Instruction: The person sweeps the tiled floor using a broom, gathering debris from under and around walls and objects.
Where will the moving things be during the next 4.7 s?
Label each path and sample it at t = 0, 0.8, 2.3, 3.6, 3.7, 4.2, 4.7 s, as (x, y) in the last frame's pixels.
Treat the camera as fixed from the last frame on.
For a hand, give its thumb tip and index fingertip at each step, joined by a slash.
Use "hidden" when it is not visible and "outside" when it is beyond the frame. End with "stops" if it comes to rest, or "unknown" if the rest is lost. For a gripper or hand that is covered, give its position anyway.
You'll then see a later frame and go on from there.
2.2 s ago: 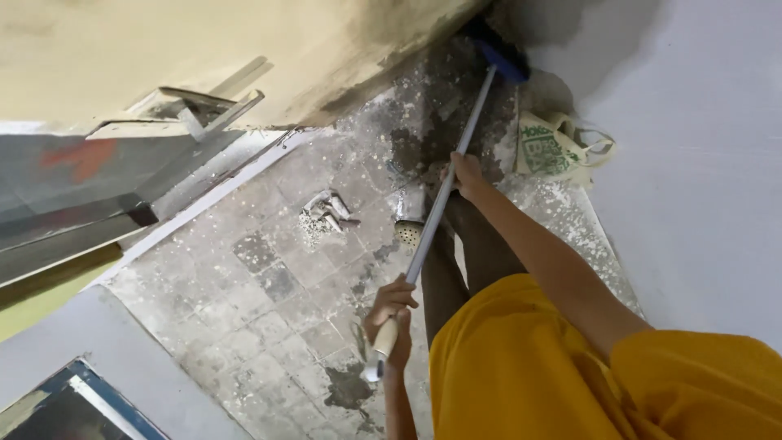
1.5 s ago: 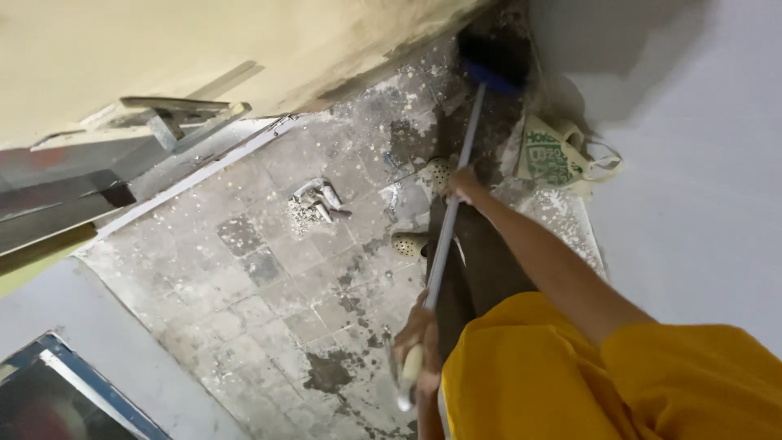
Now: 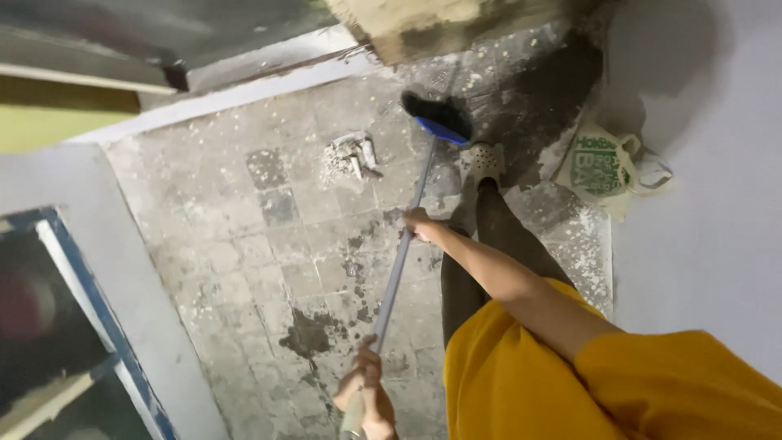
blue broom with long gray handle: (417, 202) (471, 163) (470, 154) (533, 103) (528, 101) (538, 105) (530, 118)
left hand: (372, 368)/(382, 377) (429, 297)/(439, 309) (424, 313)/(432, 315) (421, 217)/(420, 215) (434, 214)/(433, 217) (446, 220)/(451, 236) (439, 232)/(444, 244)
right hand: (403, 214)/(404, 216) (467, 174)/(467, 179) (450, 184)/(455, 188) (537, 108)/(524, 121) (532, 105)/(522, 121) (536, 123)/(533, 127) (511, 139)/(508, 147)

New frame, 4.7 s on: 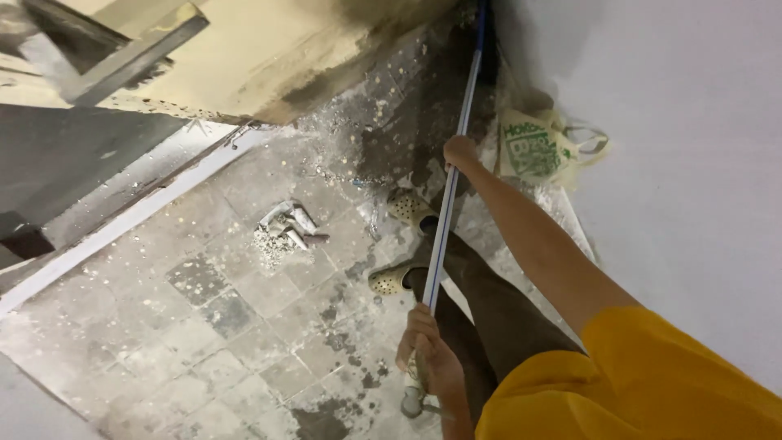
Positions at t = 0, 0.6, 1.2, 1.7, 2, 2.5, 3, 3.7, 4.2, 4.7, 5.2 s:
blue broom with long gray handle: (462, 131) (409, 214) (434, 148) (393, 237) (429, 200) (450, 162) (389, 282) (444, 211) (402, 252) (363, 351) (397, 289)
left hand: (426, 335)/(438, 343) (399, 396)/(392, 390) (406, 352)/(406, 355) unknown
right hand: (445, 147)/(446, 156) (400, 215)/(402, 226) (428, 165)/(429, 174) (387, 248)/(388, 255) (420, 196)/(425, 204) (444, 153)/(448, 157) (382, 258)/(383, 261) (436, 173)/(441, 178) (398, 253)/(404, 251) (363, 312)/(370, 306) (398, 250)/(401, 253)

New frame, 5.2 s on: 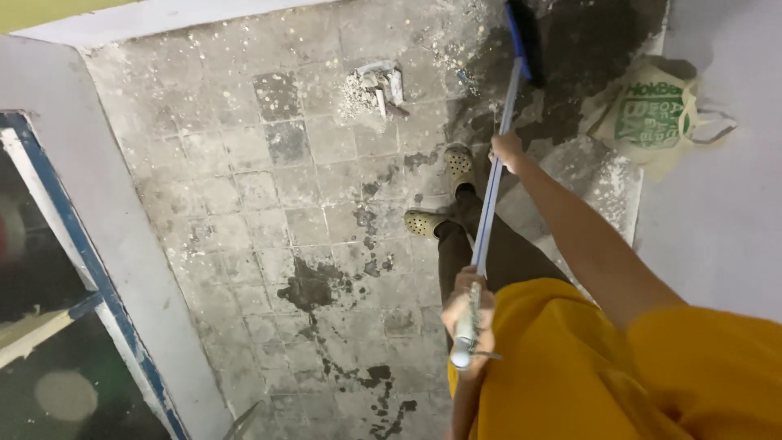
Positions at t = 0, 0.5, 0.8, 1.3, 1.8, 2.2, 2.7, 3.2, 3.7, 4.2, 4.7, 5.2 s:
blue broom with long gray handle: (501, 142) (426, 177) (419, 181) (487, 99) (407, 177) (468, 118) (415, 134) (366, 206) (400, 119) (384, 159) (388, 176) (423, 140)
left hand: (485, 306)/(471, 304) (428, 388)/(429, 377) (366, 362)/(349, 370) (444, 237)/(455, 226) unknown
right hand: (488, 143)/(488, 148) (412, 177)/(416, 178) (410, 184)/(412, 191) (481, 107)/(482, 112) (402, 179)/(410, 175) (464, 118)/(469, 118) (418, 142)/(421, 144) (375, 196)/(380, 195) (422, 116)/(425, 115) (398, 161)/(403, 165) (402, 167)/(404, 172) (429, 143)/(437, 143)

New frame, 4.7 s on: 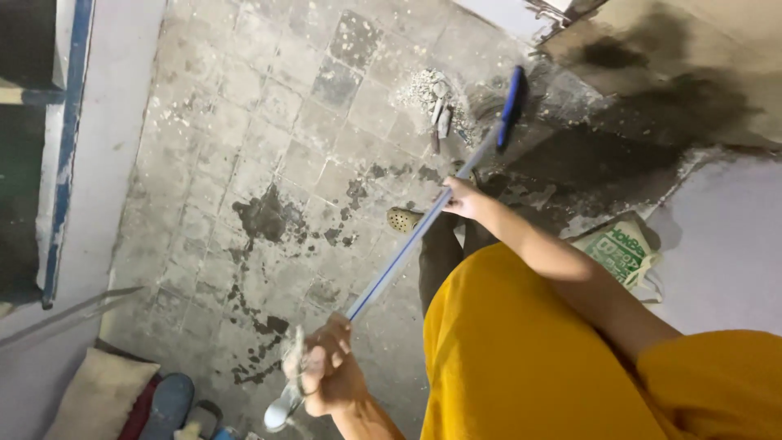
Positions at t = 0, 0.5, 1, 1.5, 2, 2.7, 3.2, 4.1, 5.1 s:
blue broom with long gray handle: (451, 189) (488, 179) (417, 158) (410, 184) (383, 147) (346, 86) (348, 84) (323, 233) (329, 420)
left hand: (325, 357)/(326, 375) (497, 332)/(477, 318) (356, 291)/(345, 287) (267, 219)/(258, 218) (260, 157)/(245, 154) (179, 11)/(144, 8) (190, 1)/(170, 3) (216, 92)/(221, 80) outside
right hand: (443, 181)/(441, 185) (469, 174)/(475, 179) (416, 156)/(417, 159) (427, 182)/(425, 184) (388, 157)/(386, 159) (366, 106)/(359, 103) (354, 81)/(348, 82) (344, 212)/(345, 209) (345, 358)/(343, 352)

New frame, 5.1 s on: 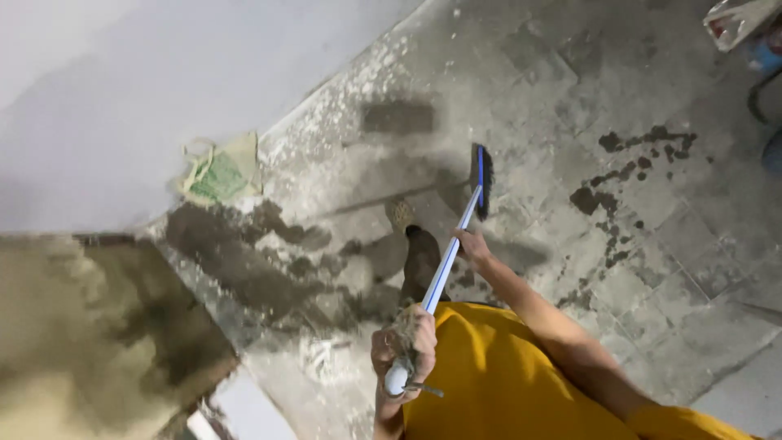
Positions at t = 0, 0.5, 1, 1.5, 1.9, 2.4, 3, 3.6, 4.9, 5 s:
blue broom with long gray handle: (462, 229) (499, 99) (593, 35) outside outside outside outside outside outside outside
left hand: (388, 333)/(400, 321) (482, 121)/(462, 131) (612, 24)/outside outside outside outside outside outside outside outside
right hand: (451, 231)/(452, 236) (482, 133)/(481, 139) (544, 83)/(549, 89) (586, 9)/(587, 20) outside outside outside outside outside outside

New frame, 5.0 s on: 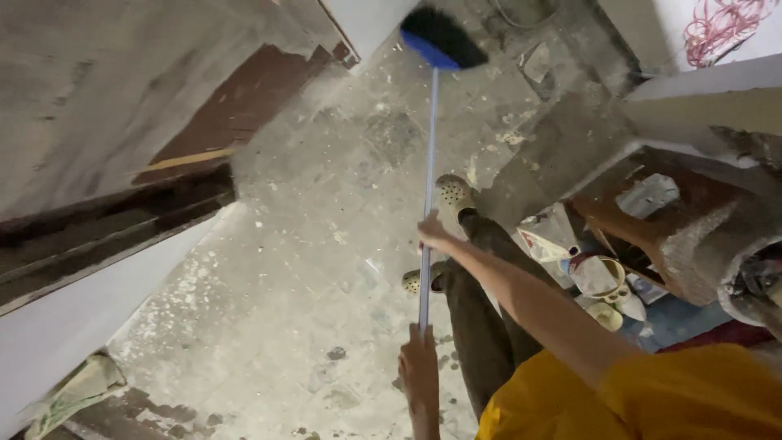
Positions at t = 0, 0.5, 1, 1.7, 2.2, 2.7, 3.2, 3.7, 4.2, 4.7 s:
blue broom with long gray handle: (428, 207) (427, 232) (436, 219) (415, 265) (411, 280) (397, 316) (371, 250) (403, 327) (323, 314) (350, 334)
left hand: (430, 325)/(422, 330) (435, 396)/(418, 376) (453, 359)/(442, 338) (451, 423)/(441, 403) (447, 429)/(443, 409) outside (426, 382)/(426, 361) outside (393, 430)/(395, 408) outside/(416, 429)
right hand: (421, 219)/(436, 208) (420, 233)/(425, 236) (428, 217)/(429, 218) (416, 257)/(425, 253) (416, 271)/(425, 261) (401, 314)/(409, 310) (387, 274)/(394, 265) (409, 340)/(416, 332) (338, 298)/(347, 276) (368, 324)/(370, 306)

